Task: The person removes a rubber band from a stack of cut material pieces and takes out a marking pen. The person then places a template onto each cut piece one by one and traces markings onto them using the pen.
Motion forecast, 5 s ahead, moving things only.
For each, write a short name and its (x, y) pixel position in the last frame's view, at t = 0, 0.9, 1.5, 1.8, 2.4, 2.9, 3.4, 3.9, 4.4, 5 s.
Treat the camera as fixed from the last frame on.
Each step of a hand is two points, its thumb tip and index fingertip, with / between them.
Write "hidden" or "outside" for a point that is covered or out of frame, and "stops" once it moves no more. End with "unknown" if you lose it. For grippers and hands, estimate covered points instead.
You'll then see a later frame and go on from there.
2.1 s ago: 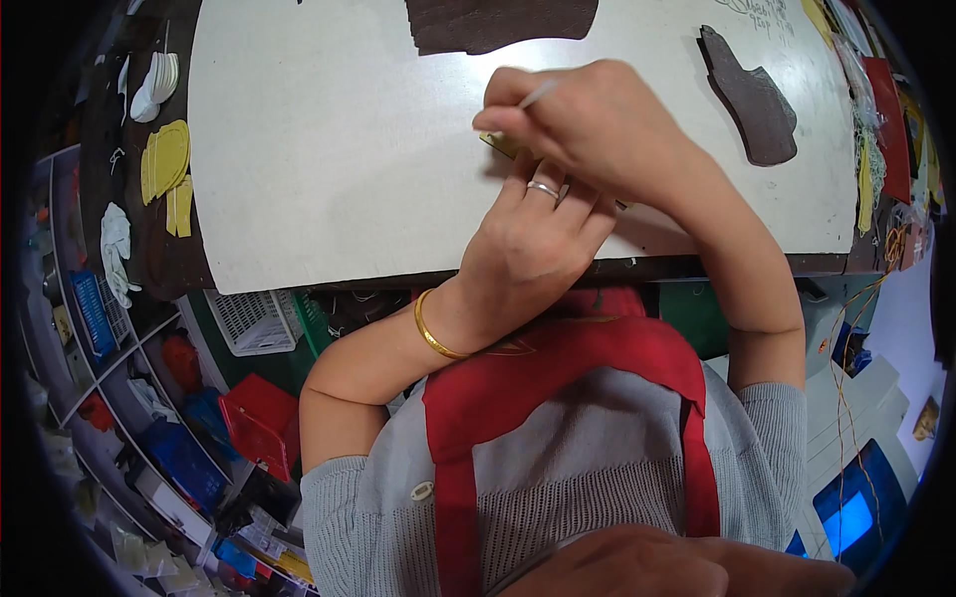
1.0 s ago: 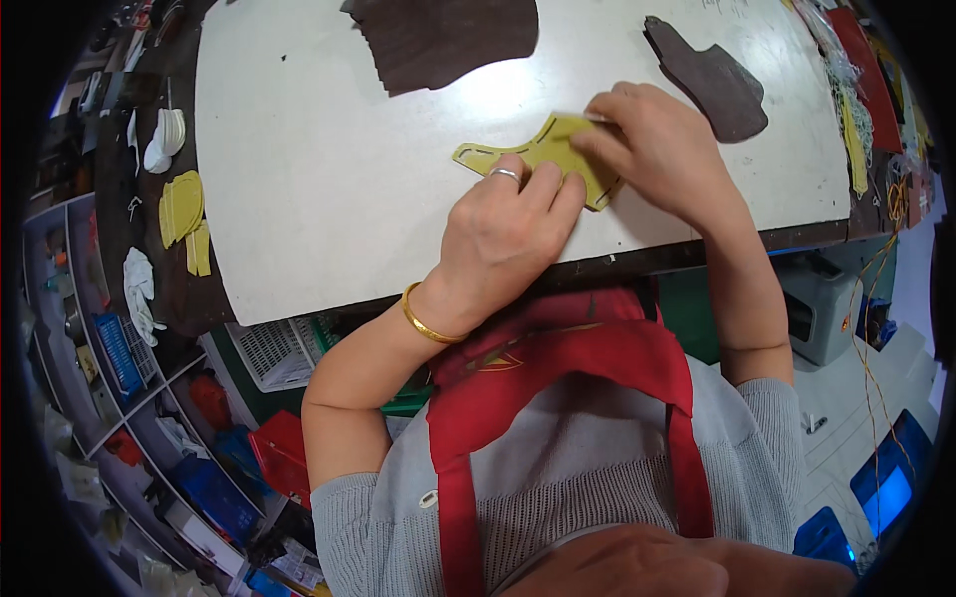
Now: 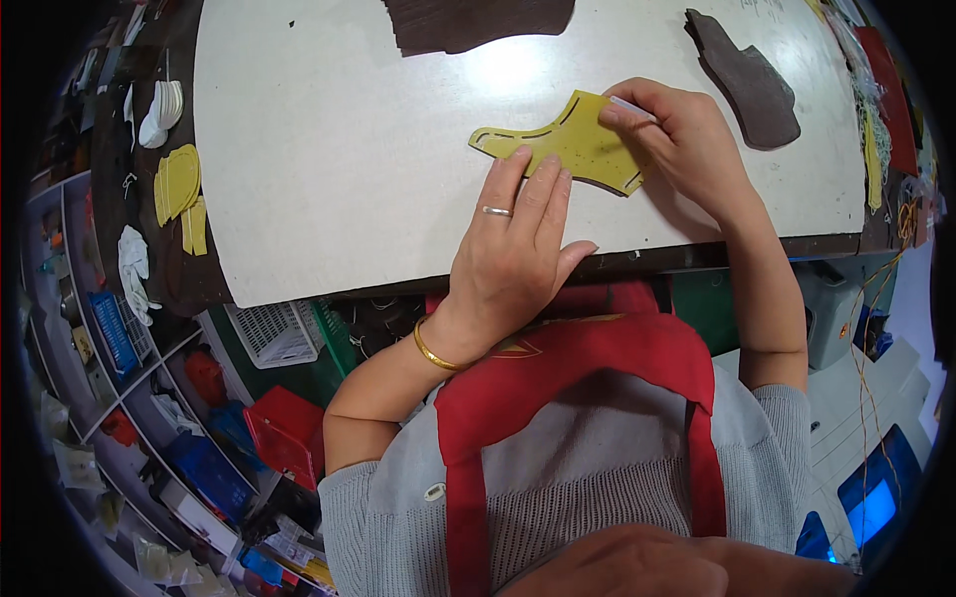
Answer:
yellow slotted template: (575, 145) (570, 149) (589, 137) (595, 135) (754, 88) (590, 136) (588, 138) (589, 131) (587, 137) (594, 130)
thin white marking pen: (630, 107) (572, 93) (710, 102) (676, 219) (810, 93) (658, 100) (670, 90) (664, 80) (594, 92) (682, 198)
brown leather piece: (595, 184) hidden hidden hidden (729, 98) (756, 85) stops
brown leather piece: (493, 18) (493, 18) (493, 18) (493, 18) outside (488, 138) hidden hidden hidden hidden
left hand: (580, 250)/(564, 176) (587, 213)/(603, 182) (587, 214)/(604, 182) (587, 215)/(601, 181) (531, 82)/(520, 32) (574, 240)/(572, 171) (556, 199)/(564, 150) (574, 197)/(593, 164) (595, 210)/(599, 181) (578, 194)/(601, 176)
right hand: (604, 110)/(609, 106) (506, 122)/(510, 116) (637, 100)/(663, 108) (626, 191)/(649, 192) (793, 91)/(784, 87) (621, 100)/(619, 94) (641, 109)/(644, 83) (622, 74)/(617, 64) (565, 91)/(596, 80) (630, 178)/(647, 178)

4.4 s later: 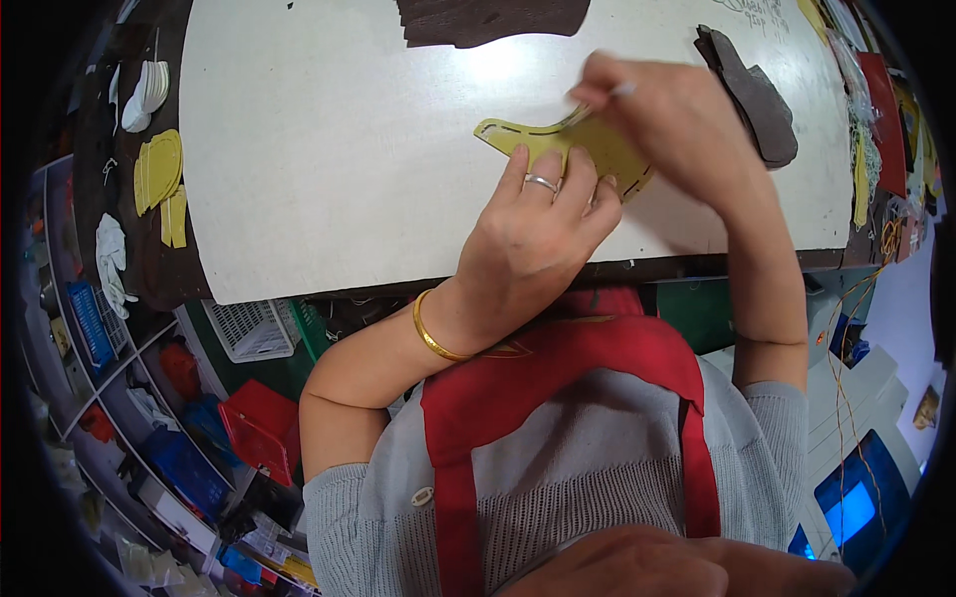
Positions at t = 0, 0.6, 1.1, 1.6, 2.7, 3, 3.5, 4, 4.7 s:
yellow slotted template: (589, 143) (595, 136) (745, 107) (600, 149) (593, 144) (534, 145) (503, 147) (598, 142) (632, 136)
thin white marking pen: (600, 100) (679, 210) (813, 128) (674, 117) (647, 56) (546, 76) (550, 111) (711, 126) (697, 137)
brown leather piece: (502, 18) (502, 18) outside (583, 112) hidden hidden hidden hidden hidden
left hand: (592, 217)/(597, 189) (574, 199)/(599, 183) (556, 95)/(554, 50) (577, 252)/(580, 182) (578, 207)/(600, 179) (598, 222)/(603, 192) (598, 228)/(599, 202) (585, 212)/(610, 186) (575, 167)/(588, 149)
right hand: (573, 96)/(603, 87) (630, 188)/(646, 188) (786, 104)/(773, 100) (636, 113)/(633, 105) (624, 71)/(608, 76) (497, 93)/(506, 98) (490, 127)/(512, 114) (659, 117)/(669, 122) (667, 131)/(663, 115)

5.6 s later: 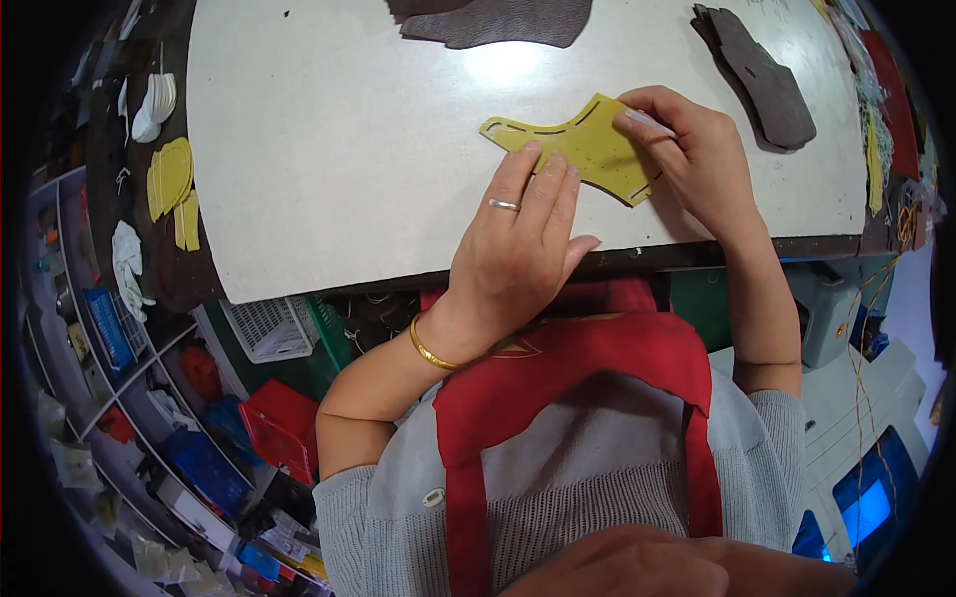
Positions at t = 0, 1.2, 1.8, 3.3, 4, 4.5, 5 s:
yellow slotted template: (587, 146) (603, 140) (613, 140) (577, 127) (566, 132) (584, 126) (738, 77)
thin white marking pen: (648, 122) (722, 137) (652, 118) (654, 54) (567, 81) (662, 218) (814, 96)
brown leather piece: (603, 191) hidden hidden (768, 80) stops
brown leather piece: (511, 21) (511, 21) (511, 21) hidden hidden hidden (764, 150)
left hand: (581, 244)/(573, 176) (585, 205)/(600, 179) (572, 181)/(590, 165) (554, 197)/(574, 159) (566, 195)/(580, 165) (568, 197)/(595, 166) (558, 77)/(566, 47)
right hand: (626, 115)/(628, 103) (674, 120)/(686, 128) (638, 133)/(652, 118) (594, 54)/(595, 45) (525, 97)/(552, 86) (616, 192)/(630, 190) (788, 78)/(772, 69)

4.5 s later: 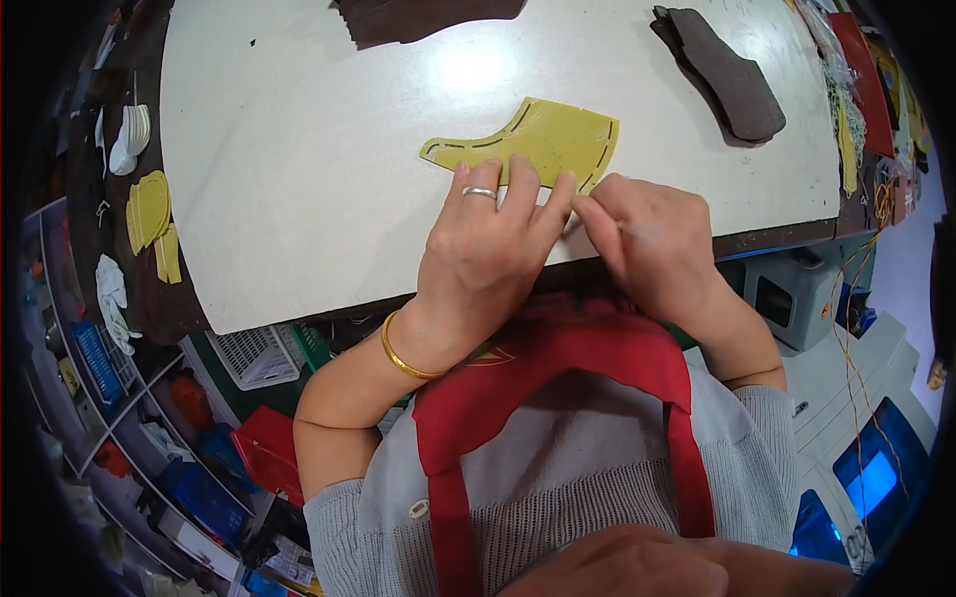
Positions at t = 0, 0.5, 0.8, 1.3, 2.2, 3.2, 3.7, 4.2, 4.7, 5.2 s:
yellow slotted template: (547, 140) (701, 76) (691, 76) (545, 138) (534, 141) (555, 126) (555, 124) (726, 74) (554, 151) (553, 150)
thin white marking pen: (627, 227) (780, 89) (723, 82) (605, 87) (525, 83) (668, 181) (741, 116) (784, 77) (626, 109) (611, 95)
brown leather piece: hidden (731, 147) (733, 75) (733, 75) (733, 75) (733, 75) (733, 75) hidden hidden hidden
brown leather piece: (441, 15) (441, 15) (549, 130) (554, 181) hidden hidden hidden (698, 80) (732, 76) (732, 76)
brown leather piece: hidden hidden hidden (453, 18) (453, 18) (453, 18) (453, 18) outside (536, 115) hidden
left hand: (534, 212)/(559, 180) (517, 95)/(523, 64) (528, 227)/(531, 163) (554, 250)/(528, 181) (553, 214)/(556, 163) (554, 199)/(580, 166) (549, 199)/(571, 166) (504, 66)/(486, 19) (549, 256)/(542, 187) (523, 217)/(521, 176)
right hand: (580, 205)/(594, 201) (752, 73)/(736, 65) (746, 79)/(729, 67) (571, 97)/(574, 81) (456, 121)/(472, 126) (612, 141)/(635, 149) (618, 121)/(627, 122) (770, 76)/(770, 73) (587, 114)/(586, 106) (592, 114)/(594, 90)

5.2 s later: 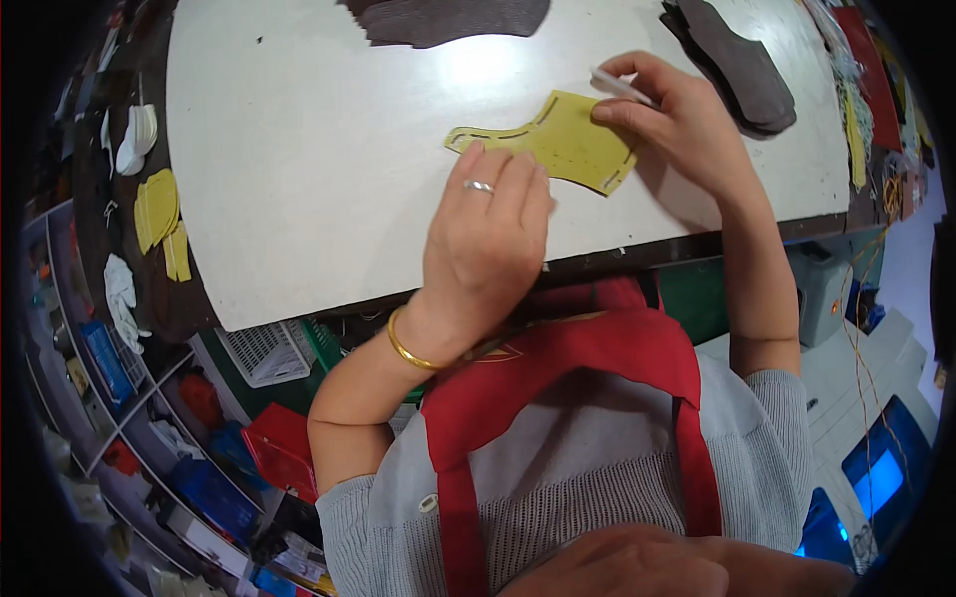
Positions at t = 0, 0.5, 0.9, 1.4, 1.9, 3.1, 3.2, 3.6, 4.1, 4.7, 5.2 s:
yellow slotted template: (568, 142) (572, 138) (480, 142) (572, 132) (562, 129) (568, 139) (569, 138) (573, 135) (531, 143) (578, 130) (706, 70)
thin white marking pen: (624, 88) (663, 76) (525, 92) (704, 130) (596, 97) (634, 78) (648, 79) (652, 69) (558, 98) (662, 211) (667, 157)
brown leather piece: (469, 18) (469, 18) (469, 18) (469, 18) (469, 18) (576, 180) hidden hidden hidden hidden (736, 139)
left hand: (537, 209)/(536, 167) (550, 202)/(566, 166) (568, 212)/(568, 174) (559, 192)/(591, 159) (543, 181)/(567, 151) (537, 204)/(541, 161) (523, 197)/(538, 163) (556, 205)/(577, 168) (570, 209)/(585, 173) (577, 213)/(587, 177) (526, 110)/(533, 81)
right hand: (606, 106)/(608, 83) (655, 49)/(638, 42) (469, 121)/(496, 106) (652, 114)/(662, 123) (594, 113)/(603, 99) (612, 104)/(615, 82) (619, 115)/(624, 84) (629, 82)/(600, 51) (512, 110)/(534, 97) (603, 197)/(623, 203) (754, 63)/(739, 51)

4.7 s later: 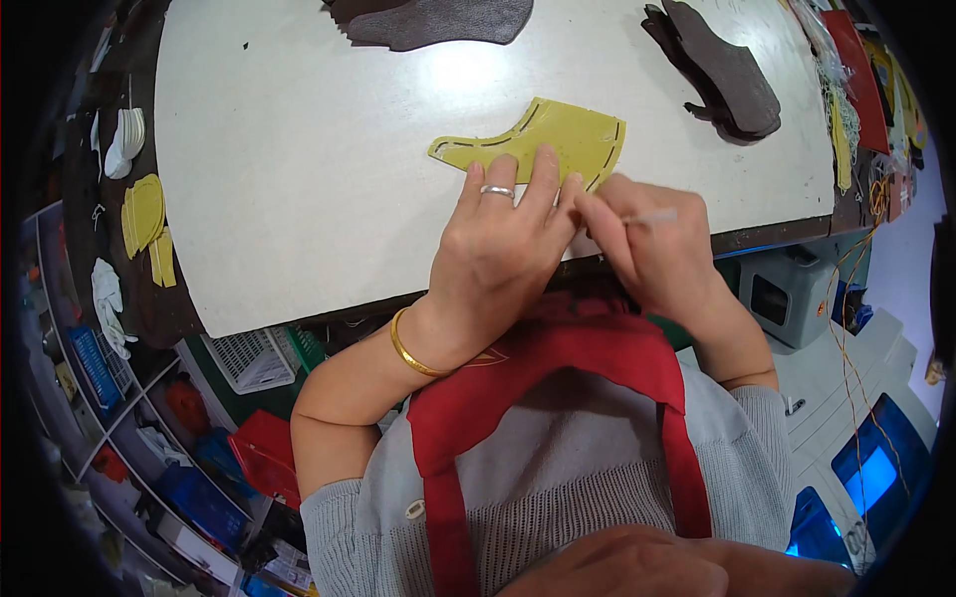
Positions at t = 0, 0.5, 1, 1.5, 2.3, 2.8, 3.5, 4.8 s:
yellow slotted template: (556, 137) (686, 75) (562, 148) (542, 145) (457, 166) (545, 143) (542, 144) (732, 82)
thin white marking pen: (639, 218) (645, 164) (647, 115) (594, 91) (506, 103) (624, 47) (575, 84) hidden
brown leather piece: hidden (717, 144) (732, 73) (732, 73) (732, 73) (732, 73) (732, 73) hidden
brown leather piece: (454, 21) (454, 21) (531, 119) (557, 189) hidden hidden hidden hidden
brown leather piece: hidden hidden (463, 22) (463, 22) (463, 22) (463, 22) (463, 22) (560, 142)
left hand: (554, 221)/(564, 185) (502, 119)/(509, 90) (543, 254)/(546, 199) (524, 233)/(515, 179) (557, 226)/(558, 189) (546, 224)/(561, 185) (544, 221)/(560, 185) (522, 211)/(533, 176)
right hand: (579, 205)/(600, 210) (736, 66)/(721, 55) (611, 106)/(606, 100) (571, 105)/(575, 88) (440, 140)/(466, 138) (555, 72)/(582, 65) (536, 86)/(550, 66) (788, 92)/(775, 77)

